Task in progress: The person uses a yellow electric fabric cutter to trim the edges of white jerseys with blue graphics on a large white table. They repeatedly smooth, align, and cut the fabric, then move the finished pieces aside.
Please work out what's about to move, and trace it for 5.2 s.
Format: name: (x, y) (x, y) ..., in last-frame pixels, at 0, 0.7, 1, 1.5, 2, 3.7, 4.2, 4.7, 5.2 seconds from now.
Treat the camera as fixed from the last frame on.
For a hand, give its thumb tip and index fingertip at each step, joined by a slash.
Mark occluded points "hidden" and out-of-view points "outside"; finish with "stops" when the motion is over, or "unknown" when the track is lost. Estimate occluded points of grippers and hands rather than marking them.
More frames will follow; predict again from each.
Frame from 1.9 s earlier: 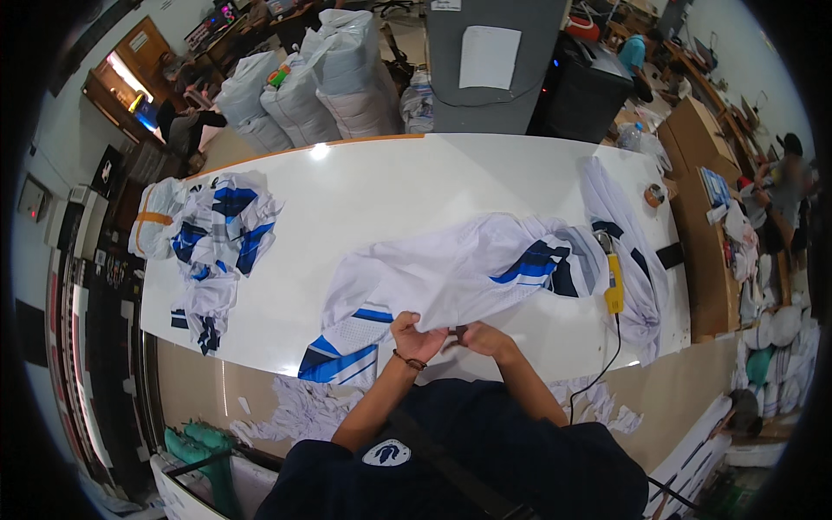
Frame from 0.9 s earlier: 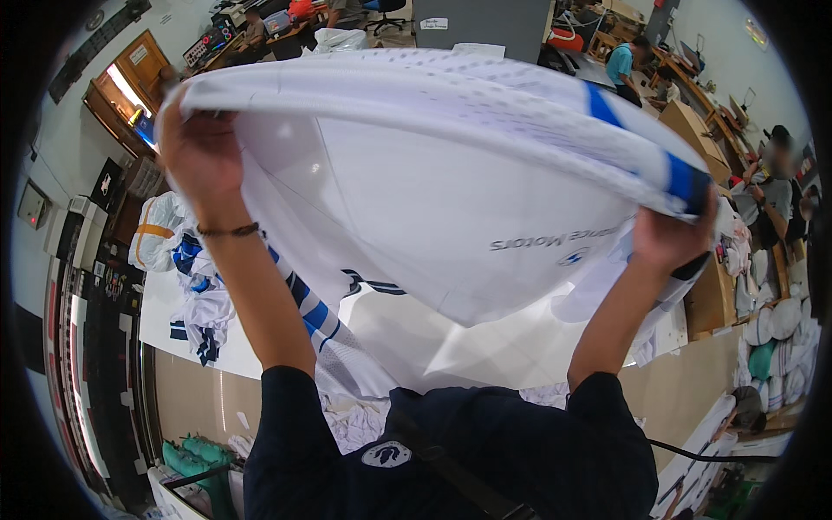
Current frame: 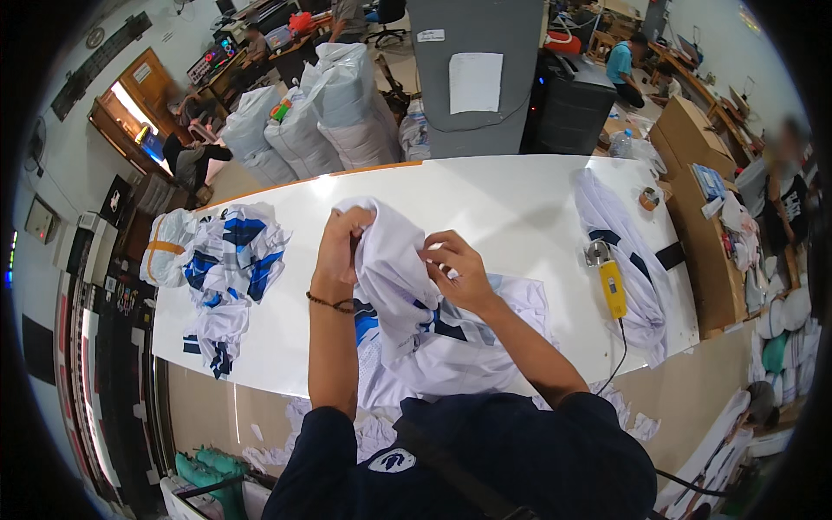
white jersey fabric with blue graphics: (422, 318) (443, 339) (444, 340) (450, 330) (433, 341) (428, 192) (424, 175) (417, 161) (402, 193)
left hand: (365, 215)/(355, 229) (437, 278)/(429, 273) (436, 278)/(434, 280) (410, 267)/(412, 273) (398, 305)/(381, 258) unknown
right hand: (429, 270)/(420, 243) (441, 269)/(437, 268) (454, 270)/(449, 270) (467, 253)/(466, 259) (461, 348)/(449, 327) (774, 140)/(773, 137) (762, 135)/(764, 127) (718, 131)/(725, 122) (674, 98)/(662, 84)

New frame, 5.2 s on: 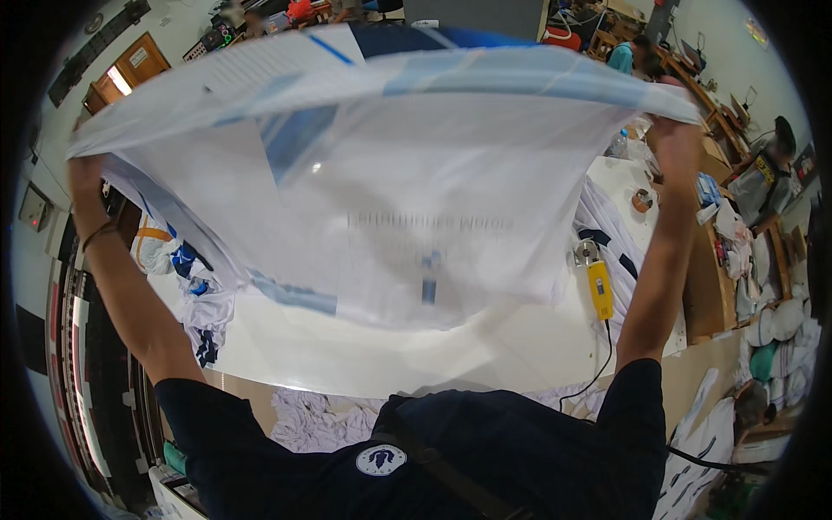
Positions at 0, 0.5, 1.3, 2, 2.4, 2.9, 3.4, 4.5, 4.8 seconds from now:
white jersey fabric with blue graphics: (390, 182) (402, 308) (401, 257) (404, 265) (406, 269) stops
yellow electric fabric cutter: (597, 282) (597, 282) (597, 282) (597, 282) (597, 282) (601, 275) (600, 271) (560, 393) (553, 406)
left hand: (80, 135)/(89, 125) (124, 332)/(125, 319) (338, 335)/(325, 324) (377, 374)/(349, 348) (374, 383)/(348, 364) (377, 364)/(360, 363) (407, 383)/(396, 380) (407, 398)/(398, 385) (406, 402)/(399, 389)
right hand: (678, 101)/(666, 86) (672, 328)/(670, 306) (535, 349)/(540, 331) (544, 357)/(554, 338) (549, 365)/(555, 355) (592, 306)/(608, 295) (584, 292)/(600, 286) (548, 409)/(566, 395) (547, 416)/(564, 401)

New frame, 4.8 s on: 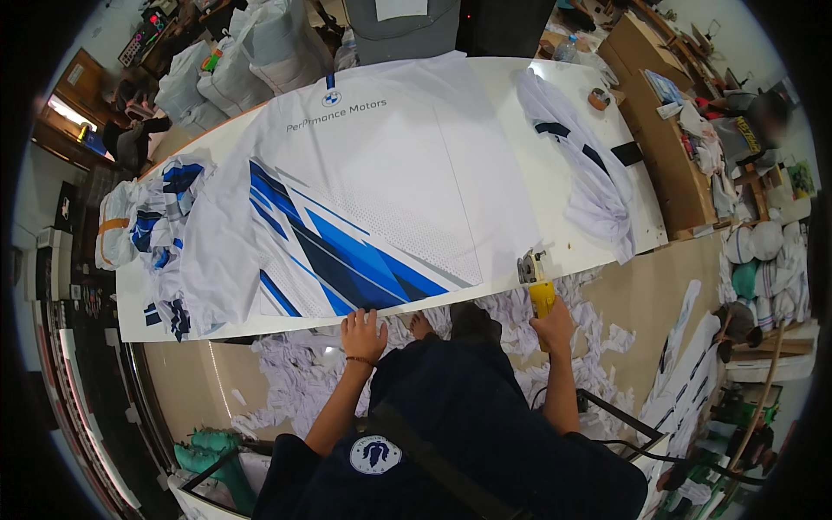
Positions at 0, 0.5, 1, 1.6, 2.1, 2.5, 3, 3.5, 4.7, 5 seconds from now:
white jersey fabric with blue graphics: (367, 198) (365, 201) (362, 204) (366, 202) (366, 201) (365, 208) (362, 208) (358, 212) (351, 217) (356, 226)
yellow electric fabric cutter: (539, 291) (522, 315) (503, 321) (501, 310) (495, 278) (487, 247) (475, 192) (464, 151) (479, 145) (506, 216)
left hand: (383, 325)/(373, 312) (377, 293)/(360, 278) (378, 290)/(360, 273) (377, 289)/(360, 274) (377, 289)/(361, 274) (378, 291)/(361, 274) (379, 292)/(362, 275) (379, 293)/(362, 279) (416, 296)/(405, 262) (408, 342)/(402, 330)
right hand: (535, 319)/(550, 302) (515, 345)/(533, 328) (499, 339)/(521, 321) (498, 330)/(519, 312) (494, 300)/(512, 283) (488, 269)/(507, 252) (476, 214)/(495, 196) (463, 169)/(481, 157) (481, 163)/(487, 157) (507, 237)/(515, 227)

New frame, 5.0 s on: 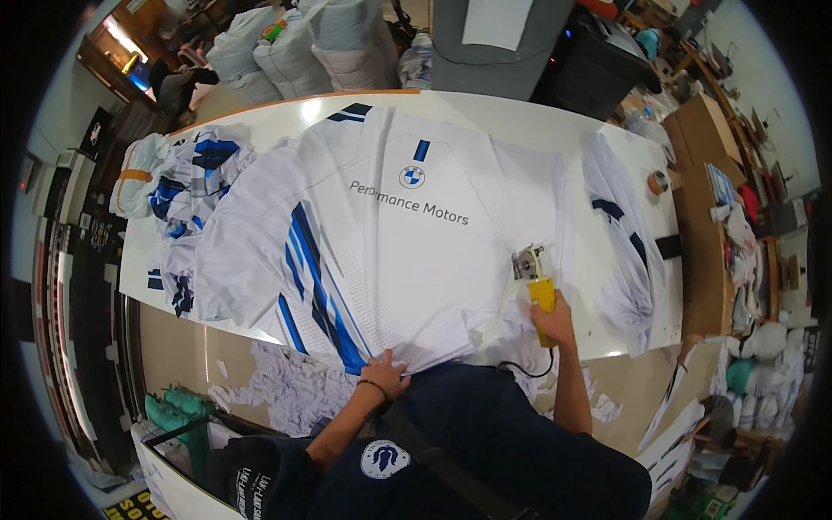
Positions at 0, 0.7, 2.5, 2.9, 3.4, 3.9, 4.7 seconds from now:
yellow electric fabric cutter: (539, 289) (537, 323) (532, 322) (530, 309) (518, 272) (500, 229) (471, 169)
left hand: (409, 385)/(406, 369) (429, 363)/(433, 345) unknown
right hand: (534, 307)/(544, 297) (531, 345)/(550, 331) (528, 342)/(547, 327) (527, 328)/(545, 314) (517, 292)/(535, 279) (501, 251)/(517, 234) (474, 190)/(489, 175)

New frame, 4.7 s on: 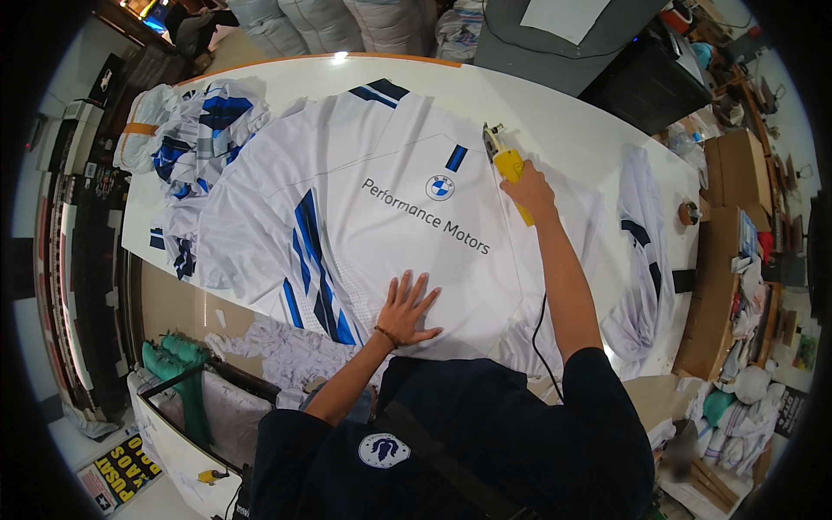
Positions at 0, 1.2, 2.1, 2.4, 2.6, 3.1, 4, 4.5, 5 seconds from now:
white jersey fabric with blue graphics: hidden (370, 225) (354, 230) (353, 231) (355, 232) (356, 232) (354, 234) (355, 230) (372, 221)
yellow electric fabric cutter: (506, 161) (565, 376) (543, 266) (537, 232) (535, 222) (527, 213) (493, 183) (547, 244) (601, 261)
right hand: (505, 186)/(523, 171) (553, 390)/(565, 381) (542, 287)/(561, 269) (540, 254)/(555, 229) (541, 243)/(552, 217) (535, 233)/(543, 206) (500, 204)/(512, 177) (544, 262)/(551, 255) (597, 264)/(598, 269)

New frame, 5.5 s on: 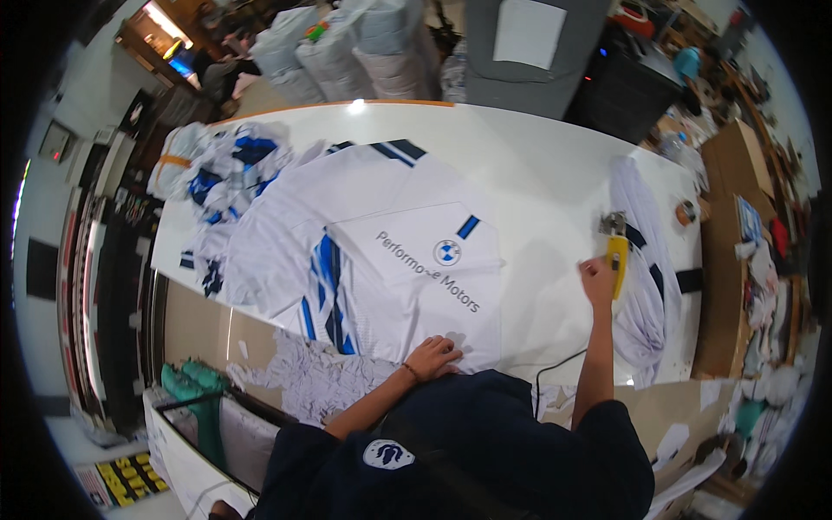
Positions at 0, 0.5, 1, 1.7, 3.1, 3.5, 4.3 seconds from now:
white jersey fabric with blue graphics: (364, 247) (346, 272) (379, 266) (408, 341) (452, 212) (430, 224) (435, 232)
yellow electric fabric cutter: (616, 252) (616, 252) (616, 252) (616, 252) (616, 252) (610, 252) (594, 278)
left hand: (457, 367)/(459, 352) (567, 316)/(561, 306) (419, 305)/(446, 308) (142, 240)/(150, 208) (252, 318)/(259, 309) (284, 305)/(277, 307) (359, 316)/(328, 301)
right hand: (578, 268)/(584, 269) (443, 324)/(450, 316) (539, 289)/(526, 270) (752, 310)/(746, 285) (587, 268)/(602, 256) (608, 269)/(624, 269) (579, 293)/(586, 284)

